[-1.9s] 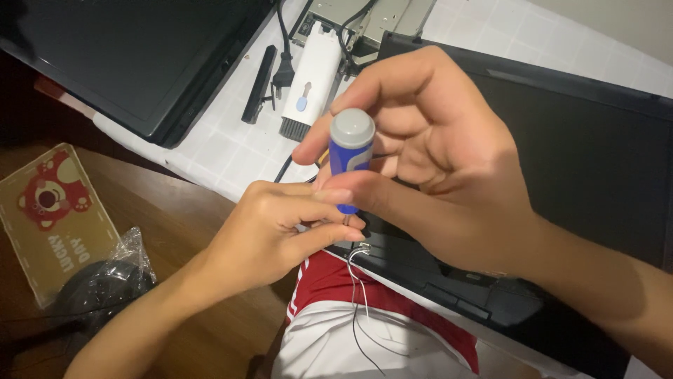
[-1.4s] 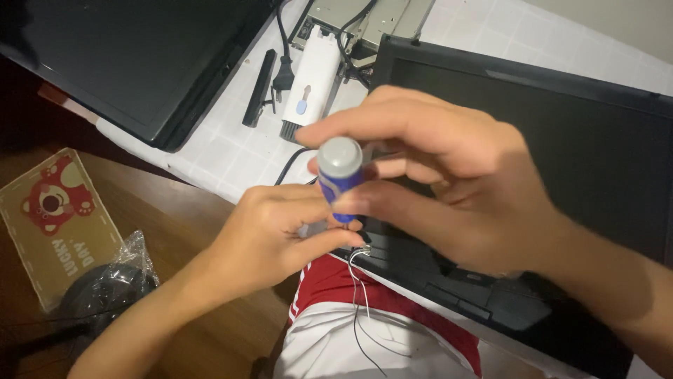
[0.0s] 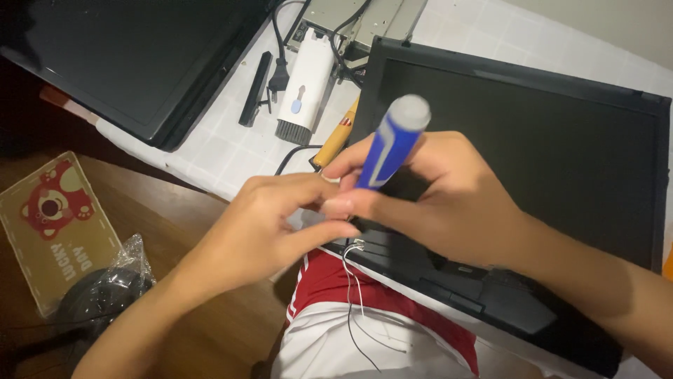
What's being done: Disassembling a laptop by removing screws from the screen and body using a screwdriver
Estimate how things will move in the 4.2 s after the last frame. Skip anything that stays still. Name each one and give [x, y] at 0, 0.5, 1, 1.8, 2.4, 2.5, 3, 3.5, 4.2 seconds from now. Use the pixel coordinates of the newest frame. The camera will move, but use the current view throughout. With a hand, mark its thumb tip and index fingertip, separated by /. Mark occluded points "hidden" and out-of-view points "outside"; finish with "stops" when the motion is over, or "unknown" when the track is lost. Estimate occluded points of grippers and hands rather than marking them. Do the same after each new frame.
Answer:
blue and grey screwdriver: [383, 163] [398, 153] [642, 152] [636, 190] outside outside outside outside outside
left hand: [351, 234]/[352, 198] [335, 232]/[332, 229] [321, 236]/[326, 231] [343, 235]/[327, 234] [374, 243]/[372, 222] [393, 252]/[395, 226] outside outside outside
right hand: [344, 203]/[331, 179] [354, 192]/[347, 171] [635, 152]/[604, 120] [642, 175]/[624, 162] [664, 195]/[656, 158] [657, 190]/[643, 159] outside outside outside

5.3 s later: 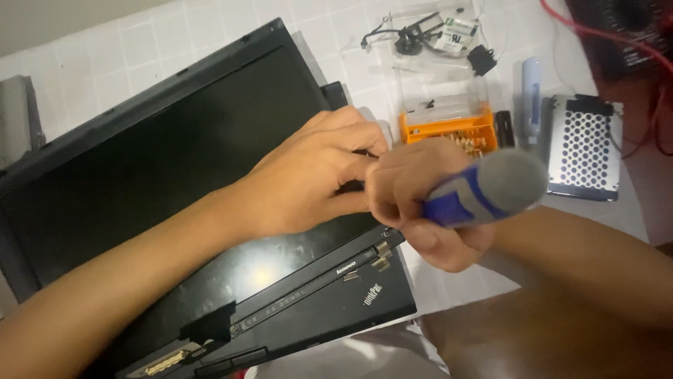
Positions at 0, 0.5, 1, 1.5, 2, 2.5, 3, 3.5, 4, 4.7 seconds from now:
blue and grey screwdriver: [457, 202] [447, 209] [438, 163] [465, 149] [457, 133] [464, 130] [465, 151] [449, 128] [458, 116] [470, 101]
left hand: [392, 208]/[373, 208] [391, 244]/[404, 234] [415, 236]/[383, 226] [414, 233]/[407, 227] [412, 224]/[416, 222] [418, 229]/[411, 218] [416, 236]/[402, 222] [413, 226]/[404, 215] [409, 215]/[407, 203] [394, 254]/[390, 233]
right hand: [403, 227]/[420, 226] [413, 244]/[383, 209] [488, 182]/[425, 109] [523, 129]/[419, 90] [522, 63]/[443, 72] [488, 115]/[418, 103] [476, 178]/[407, 132] [462, 104]/[407, 99] [487, 45]/[420, 79] [507, 2]/[444, 38]

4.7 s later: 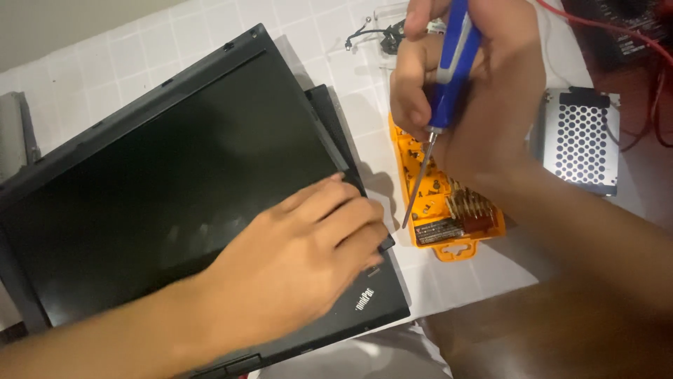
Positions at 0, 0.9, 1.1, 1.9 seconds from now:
blue and grey screwdriver: [445, 97] [379, 156] [396, 147] [385, 149]
black laptop screen panel: [181, 203] [168, 236] stops
left hand: [381, 255]/[376, 234] [76, 330]/[4, 291] [77, 335]/outside [42, 349]/outside
right hand: outside/[415, 34] [319, 87]/[357, 153] [347, 74]/[371, 140] [315, 91]/[327, 114]

